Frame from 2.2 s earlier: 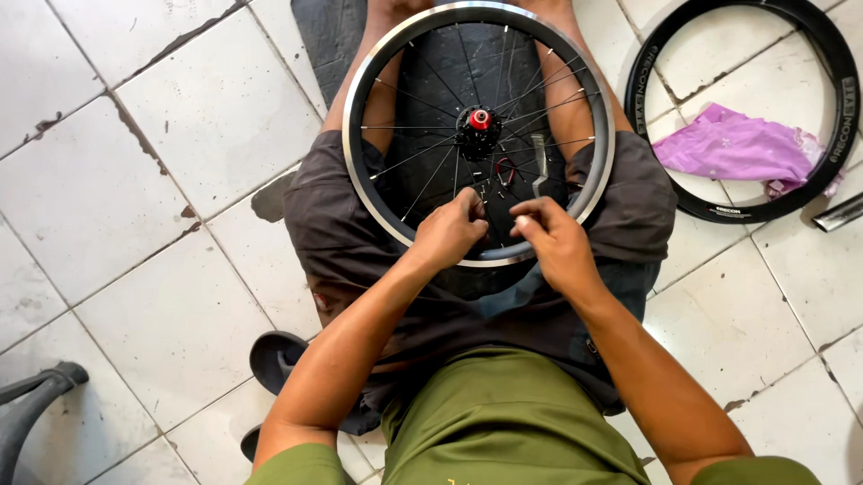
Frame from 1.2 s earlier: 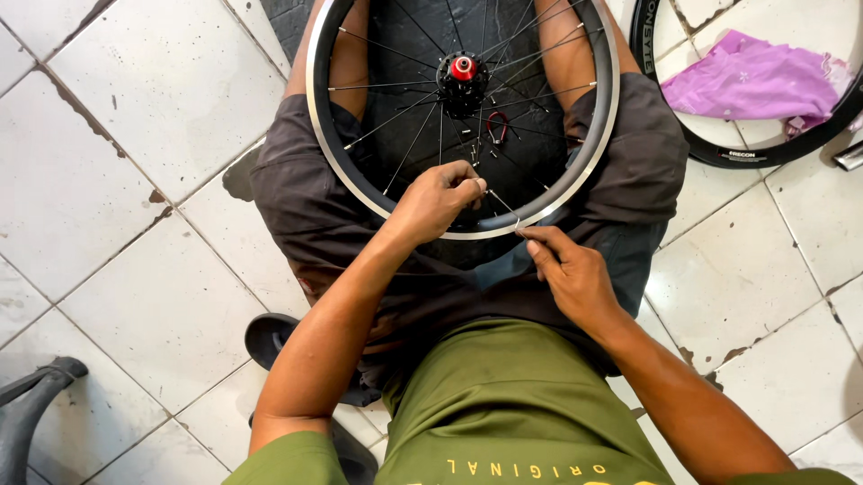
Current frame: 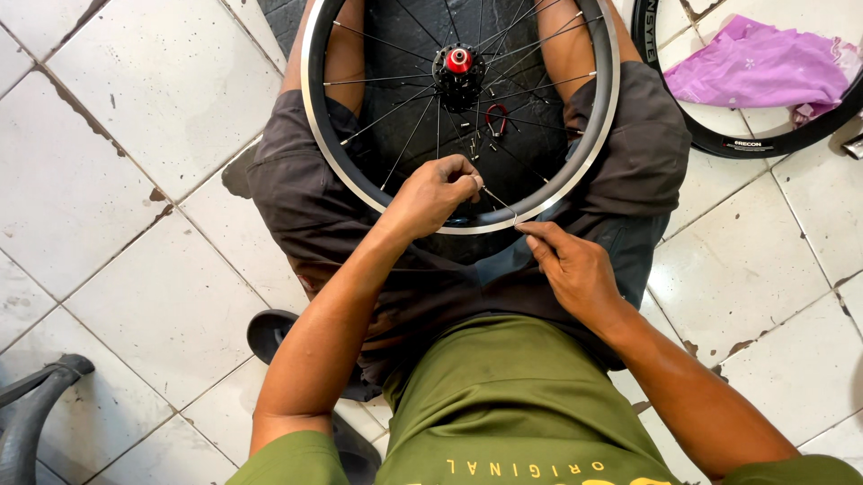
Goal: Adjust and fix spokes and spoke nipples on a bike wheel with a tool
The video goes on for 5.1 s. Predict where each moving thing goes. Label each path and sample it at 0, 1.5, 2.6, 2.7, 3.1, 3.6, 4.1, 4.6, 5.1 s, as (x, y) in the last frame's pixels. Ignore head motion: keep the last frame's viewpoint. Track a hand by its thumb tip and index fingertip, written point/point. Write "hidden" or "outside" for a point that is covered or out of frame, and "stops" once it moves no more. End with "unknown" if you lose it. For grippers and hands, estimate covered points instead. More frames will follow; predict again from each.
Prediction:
bicycle wheel with red hub: (460, 79) (460, 79) (460, 79) (460, 79) (463, 76) (469, 69) (465, 58) stops
bent wire nipple driver tool: (525, 229) (514, 240) (533, 244) (546, 242) (555, 221) (563, 194) (631, 133) (553, 249) (555, 243)
silver spoke nipple: (481, 186) (480, 191) (502, 193) (521, 191) (535, 162) (550, 131) (613, 77) hidden hidden
left hand: (477, 179)/(482, 188) (476, 185)/(480, 189) (475, 184)/(472, 171) (475, 189)/(472, 171) (469, 185)/(469, 185) (467, 184)/(468, 195) (514, 161)/(512, 167) (518, 162)/(518, 167) (527, 166)/(525, 166)
right hand: (532, 240)/(519, 227) (523, 248)/(523, 249) (536, 251)/(528, 257) (549, 253)/(539, 258) (557, 229)/(546, 231) (567, 195)/(560, 204) (625, 149)/(616, 154) (562, 261)/(548, 250) (560, 252)/(545, 241)

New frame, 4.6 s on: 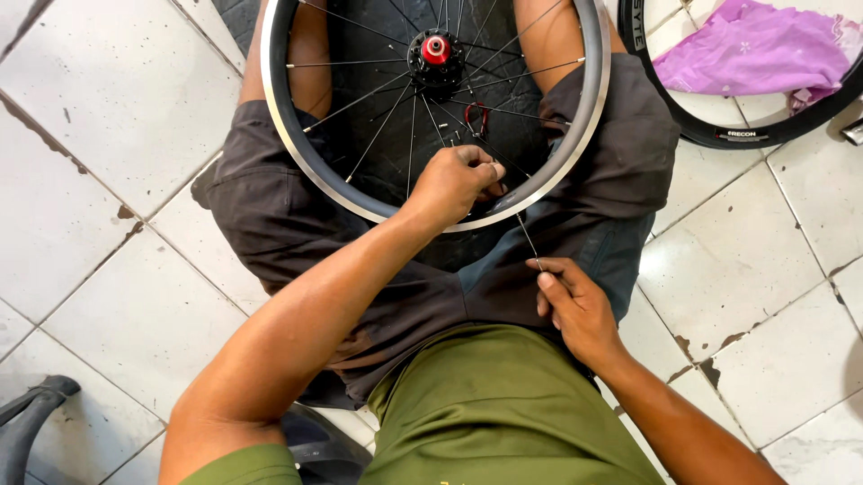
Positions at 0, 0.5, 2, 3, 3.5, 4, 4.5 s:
bent wire nipple driver tool: (538, 261) (539, 256) (518, 253) (530, 241) (517, 249) (523, 244) (534, 241)
right hand: (547, 275)/(533, 262) (545, 266)/(529, 253) (515, 263)/(506, 260) (533, 253)/(522, 248) (519, 259)/(512, 255) (524, 253)/(515, 251) (533, 250)/(526, 246)

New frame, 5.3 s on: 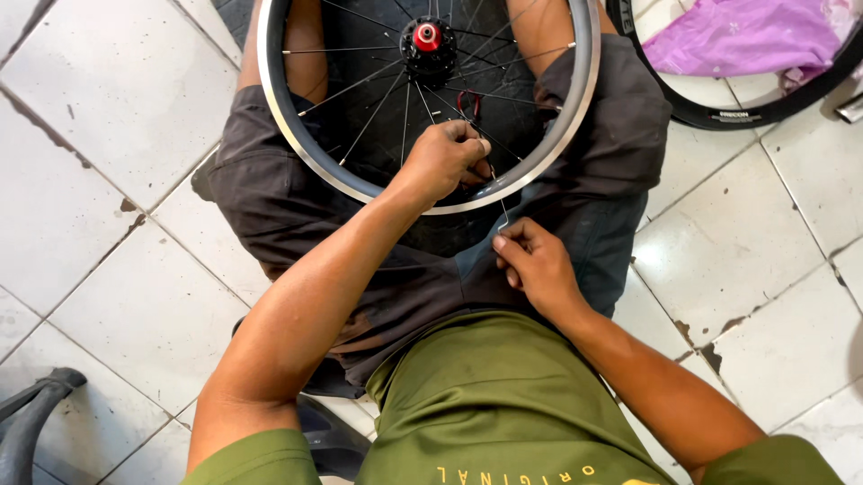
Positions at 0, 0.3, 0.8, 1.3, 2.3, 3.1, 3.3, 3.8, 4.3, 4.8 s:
bent wire nipple driver tool: (503, 230) (511, 227) (513, 227) (519, 222) (520, 219) (519, 219) (512, 217) (520, 255) (486, 95) (457, 97)
left hand: (488, 148)/(488, 148) (488, 150)/(488, 151) (486, 149)/(484, 153) (487, 150)/(488, 153) (492, 165)/(487, 168) (495, 166)/(488, 171) (496, 167)/(486, 172) (493, 167)/(486, 172) (406, 136)/(409, 133) (395, 126)/(399, 124)
right hand: (502, 237)/(501, 236) (509, 234)/(506, 236) (515, 232)/(510, 231) (522, 225)/(516, 227) (521, 229)/(516, 225) (522, 223)/(515, 221) (514, 222)/(509, 222) (521, 257)/(524, 256) (482, 101)/(454, 97) (473, 74)/(449, 66)

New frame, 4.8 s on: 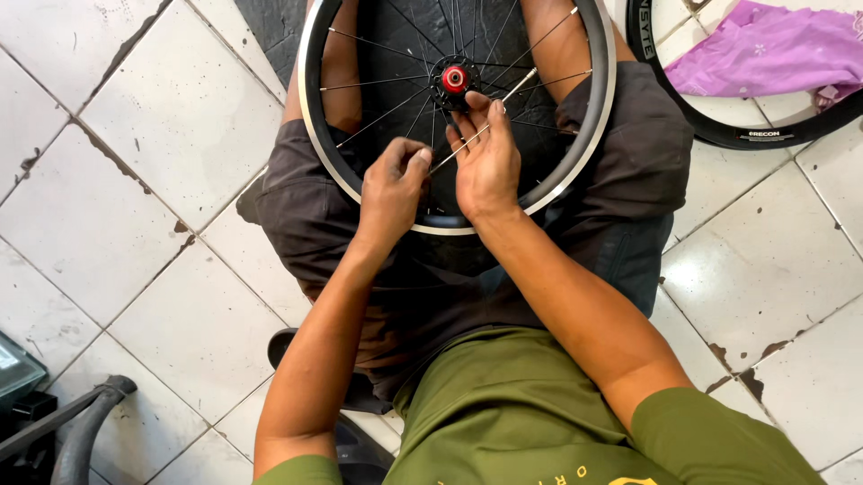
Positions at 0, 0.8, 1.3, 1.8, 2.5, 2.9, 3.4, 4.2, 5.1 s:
bicycle wheel with red hub: (456, 86) (465, 76) (467, 78) (467, 75) (467, 75) (475, 73) (471, 80) (450, 65) (448, 86)
bent wire nipple driver tool: (485, 124) (499, 119) (502, 131) (514, 154) (517, 174) (549, 188) (567, 217) (515, 196) (553, 244)
left hand: (427, 152)/(430, 150) (442, 131)/(433, 129) (434, 130)/(421, 135) (407, 122)/(398, 130) (480, 142)/(464, 159) (475, 176)/(470, 187) (477, 195)/(481, 192) (493, 179)/(495, 177) (497, 178)/(495, 168)
right hand: (501, 103)/(477, 96) (516, 101)/(493, 87) (519, 111)/(490, 103) (529, 135)/(499, 134) (521, 159)/(490, 173) (551, 176)/(515, 188) (556, 192)/(558, 200) (505, 169)/(500, 169) (527, 221)/(534, 215)

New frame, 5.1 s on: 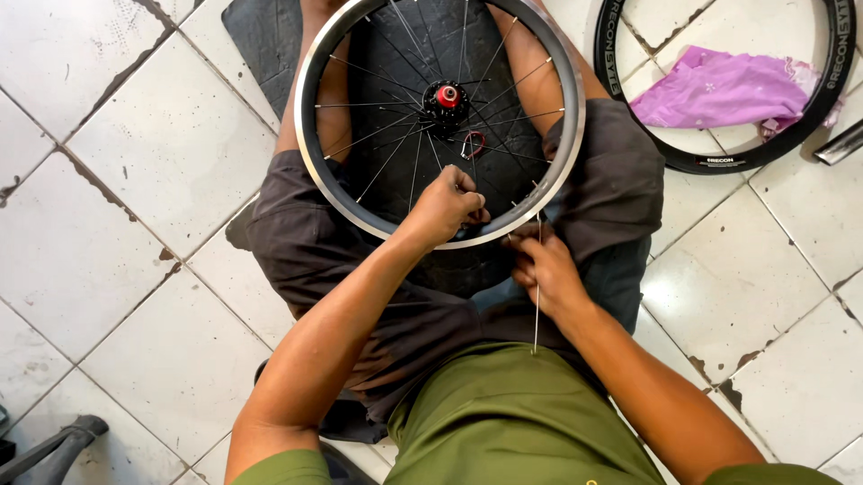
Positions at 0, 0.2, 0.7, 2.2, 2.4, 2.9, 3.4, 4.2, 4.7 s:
bent wire nipple driver tool: (538, 263) (565, 251) (489, 200) (535, 238) (541, 236) (532, 240) (533, 238) (531, 246) (527, 248)
silver spoke nipple: hidden hidden (484, 200) (490, 214) (507, 212) (492, 214) stops
left hand: (484, 201)/(481, 193) (486, 201)/(488, 194) (490, 200)/(488, 211) stops
right hand: (513, 241)/(519, 236) (529, 254)/(535, 248) (493, 210)/(493, 205) (538, 244)/(530, 235) (546, 241)/(534, 234) (533, 243)/(524, 238) (532, 246)/(527, 239) (531, 251)/(529, 249) (529, 252)/(523, 254)

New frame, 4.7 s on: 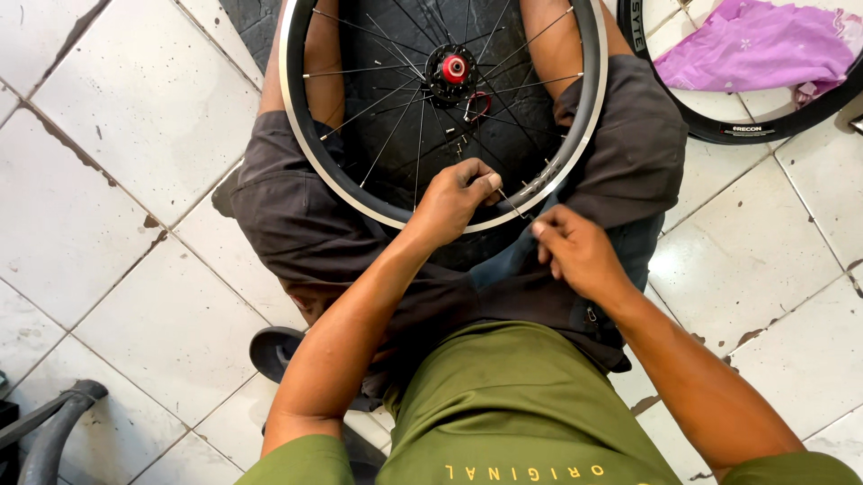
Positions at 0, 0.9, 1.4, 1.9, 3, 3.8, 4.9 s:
bent wire nipple driver tool: (534, 222) (524, 229) (521, 230) (516, 229) (538, 255) stops
silver spoke nipple: (499, 190) (497, 189) (494, 188) (496, 190) (517, 193) (518, 194) hidden
left hand: (492, 172)/(499, 182) (492, 174)/(500, 183) (491, 173)/(499, 182) (490, 172)/(500, 181) (514, 181)/(513, 178) (514, 183)/(513, 182) (514, 170)/(518, 170)
right hand: (537, 227)/(530, 228) (530, 233)/(526, 229) (524, 236)/(519, 234) (517, 232)/(512, 236) (535, 267)/(526, 267) (537, 262)/(526, 261) (535, 258)/(524, 254)

